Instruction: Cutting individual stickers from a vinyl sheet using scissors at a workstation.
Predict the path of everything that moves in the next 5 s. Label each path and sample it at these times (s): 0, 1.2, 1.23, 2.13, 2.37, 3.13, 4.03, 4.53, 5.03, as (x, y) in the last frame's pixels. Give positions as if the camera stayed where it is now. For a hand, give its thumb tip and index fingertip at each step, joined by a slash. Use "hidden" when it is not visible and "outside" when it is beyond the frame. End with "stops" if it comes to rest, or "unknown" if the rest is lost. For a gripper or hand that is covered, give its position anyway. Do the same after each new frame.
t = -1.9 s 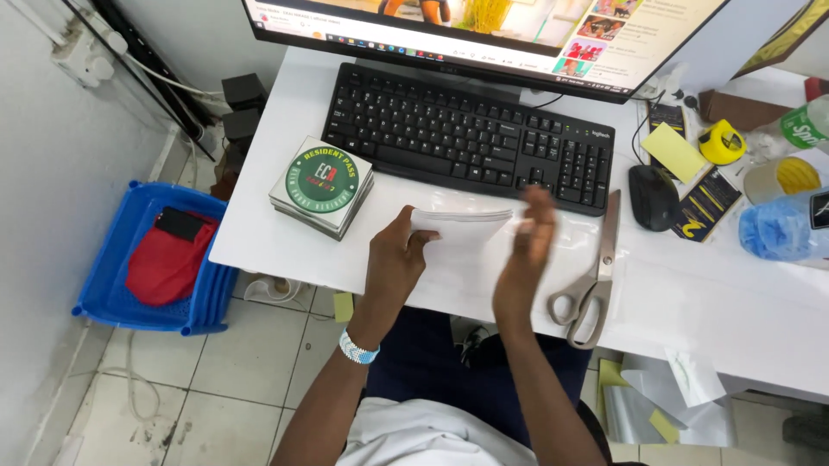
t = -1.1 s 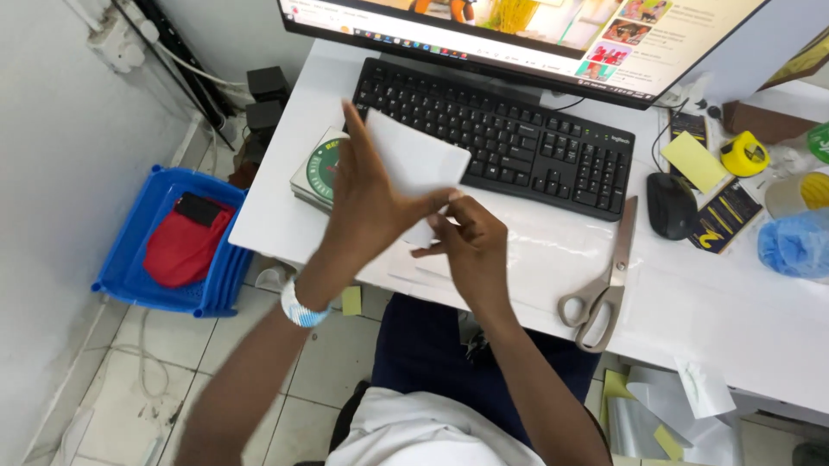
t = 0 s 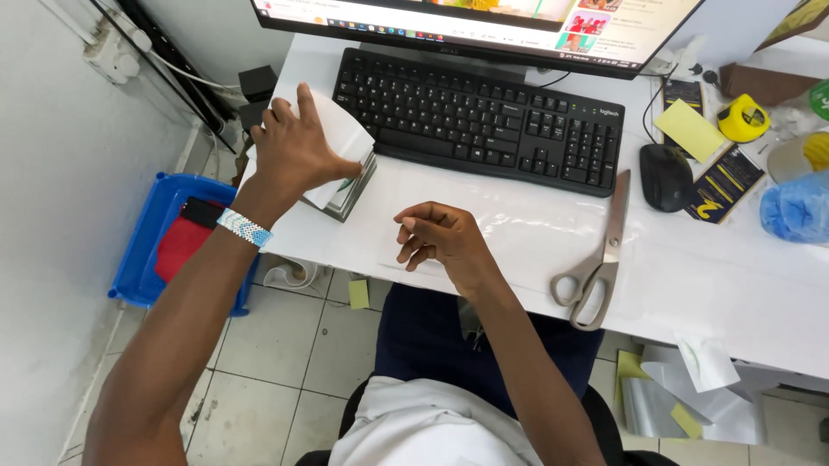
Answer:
stack of white cut vinyl squares: (333, 145) (335, 162) stops
large grey-handled scissors: (607, 255) (607, 255) (607, 255) (615, 246) (644, 269) (678, 228) (678, 232) stops
left hand: (377, 168)/(302, 92) (403, 167)/(339, 90) (409, 172)/(361, 95) (581, 262)/(592, 237) (585, 270)/(591, 237) (569, 306)/(577, 287) (514, 368)/(541, 368) (534, 300)/(539, 259) (451, 242)/(453, 189)
right hand: (404, 221)/(397, 219) (487, 251)/(485, 250) (502, 256)/(500, 253) (588, 282)/(611, 269) (649, 299)/(665, 277) (669, 264)/(686, 268) (674, 268)/(694, 273) (665, 268)/(690, 272) (669, 276)/(692, 277)

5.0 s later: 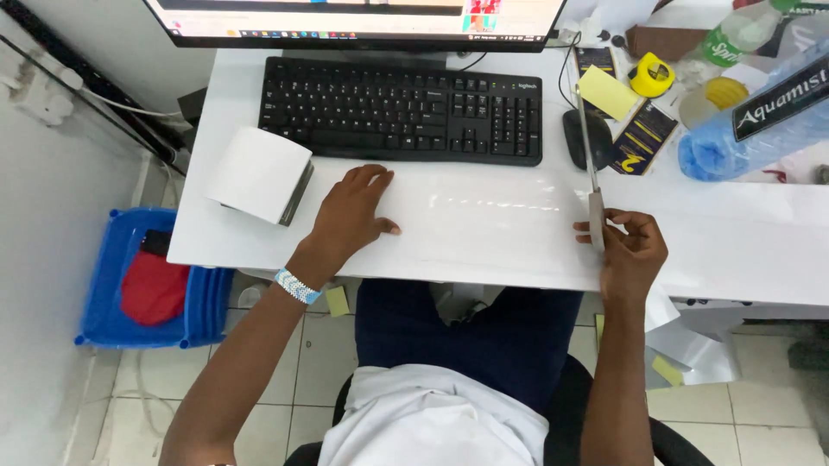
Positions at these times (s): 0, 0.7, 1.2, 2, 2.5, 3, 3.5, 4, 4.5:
large grey-handled scissors: (593, 188) (486, 283) (532, 288) (524, 178) stops
long glossy white vinyl sheet: (576, 227) (561, 222) (543, 219) (554, 219) (560, 214) (564, 217) (569, 219) stops
left hand: (395, 227)/(390, 177) (402, 187)/(382, 169) (384, 162)/(382, 161) (471, 219)/(438, 225) (472, 221)/(443, 225) (422, 239)/(402, 242) (412, 243)/(396, 246) (399, 253)/(387, 256) (394, 259)/(387, 263)
right hand: (595, 226)/(614, 224) (476, 352)/(489, 320) (503, 346)/(530, 314) (521, 238)/(544, 204) (528, 240)/(548, 202) (524, 237)/(548, 204) (522, 233)/(547, 202) (528, 239)/(548, 200) (528, 238)/(546, 201)

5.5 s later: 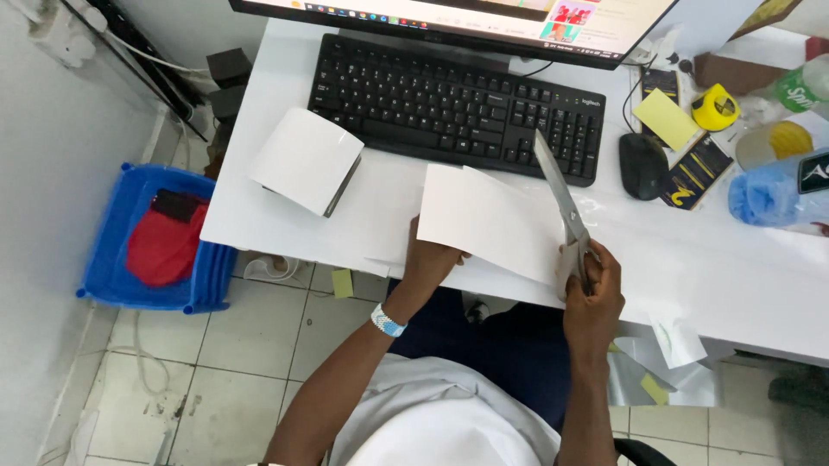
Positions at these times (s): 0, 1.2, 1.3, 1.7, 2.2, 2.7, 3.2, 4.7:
large grey-handled scissors: (571, 220) (528, 220) (528, 218) (532, 218) (428, 308) (412, 335) (376, 290) (367, 276)
long glossy white vinyl sheet: (609, 250) (578, 248) (580, 240) (577, 244) (555, 239) (553, 241) (546, 241) (534, 242)
left hand: (476, 230)/(468, 233) (367, 230)/(367, 210) (376, 228)/(384, 204) (390, 204)/(387, 210) (375, 216)/(379, 199) (381, 217)/(377, 220) (380, 219)/(377, 218) (377, 219)/(376, 204)
right hand: (577, 280)/(594, 241) (541, 268)/(559, 229) (541, 270)/(560, 228) (543, 270)/(562, 229) (441, 360)/(437, 373) (422, 377)/(413, 404) (370, 329)/(360, 347) (349, 316)/(346, 329)

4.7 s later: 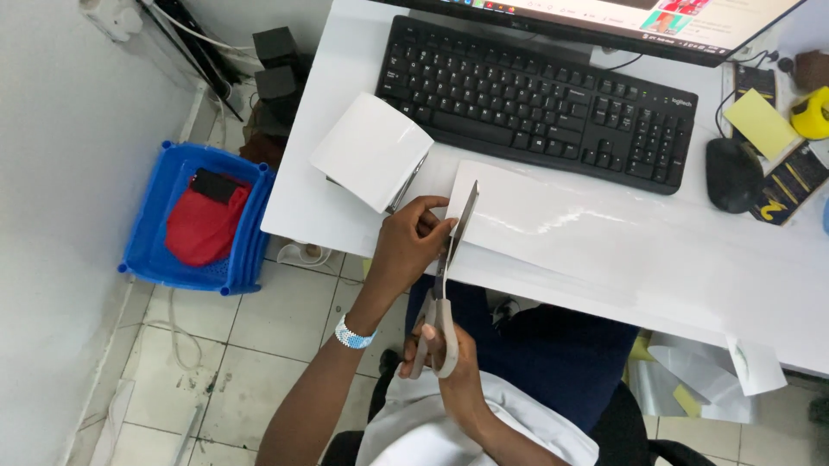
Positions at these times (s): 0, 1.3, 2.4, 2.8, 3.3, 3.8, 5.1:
large grey-handled scissors: (440, 282) (443, 283) (452, 289) (456, 291) (456, 270) stops
left hand: (454, 222)/(450, 206) (452, 224)/(449, 204) (460, 216)/(452, 230) (462, 218)/(449, 229) (460, 222)/(448, 235) stops
right hand: (425, 325)/(414, 336) (428, 325)/(420, 342) (453, 332)/(428, 351) (463, 332)/(436, 349) (462, 310)/(430, 325) (459, 308)/(432, 325) (453, 311)/(431, 324)

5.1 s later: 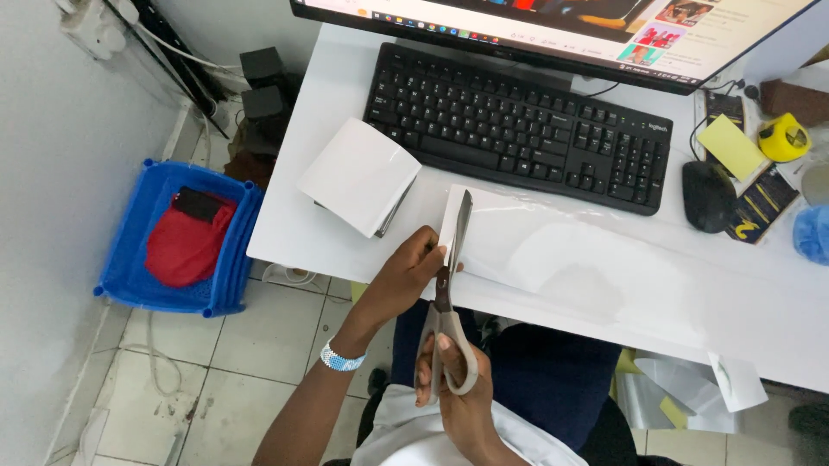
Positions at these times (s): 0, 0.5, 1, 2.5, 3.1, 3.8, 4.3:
large grey-handled scissors: (444, 291) (443, 294) (446, 284) (458, 275) (547, 302) (551, 386) (538, 348)
long glossy white vinyl sheet: (628, 272) (631, 272) (631, 271) (642, 268) (673, 286) (693, 288) (683, 284)
narrow white vinyl offcut: hidden hidden (450, 223) (447, 221) (445, 202) (449, 196) (449, 196)
left hand: (445, 247)/(434, 263) (448, 247)/(432, 264) (447, 249)/(432, 267) (450, 247)/(428, 264) (481, 261)/(480, 243) (514, 254)/(508, 238) (502, 258)/(495, 245)
right hand: (442, 335)/(421, 348) (441, 335)/(421, 353) (451, 322)/(424, 343) (459, 315)/(440, 336) (543, 351)/(524, 362) (565, 432)/(542, 453) (561, 399)/(518, 407)

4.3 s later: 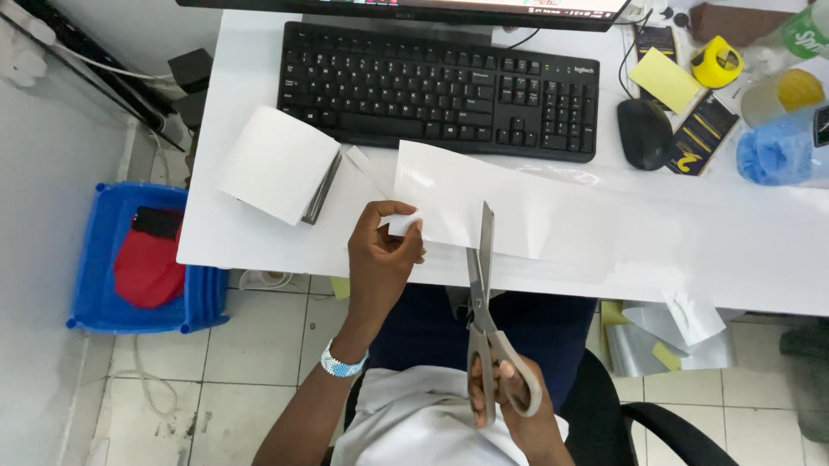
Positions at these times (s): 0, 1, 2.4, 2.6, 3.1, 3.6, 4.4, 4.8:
left hand: (421, 225)/(413, 213) (423, 228)/(415, 221) (475, 234)/(474, 234) (473, 235)/(474, 240) (475, 236)/(473, 243) (476, 235)/(471, 231) (477, 237)/(490, 244) (479, 238)/(494, 248)
right hand: (502, 357)/(469, 372) (500, 352)/(466, 367) (484, 358)/(454, 370) (480, 358)/(453, 368) (480, 357)/(458, 372) (483, 362)/(465, 376) stops

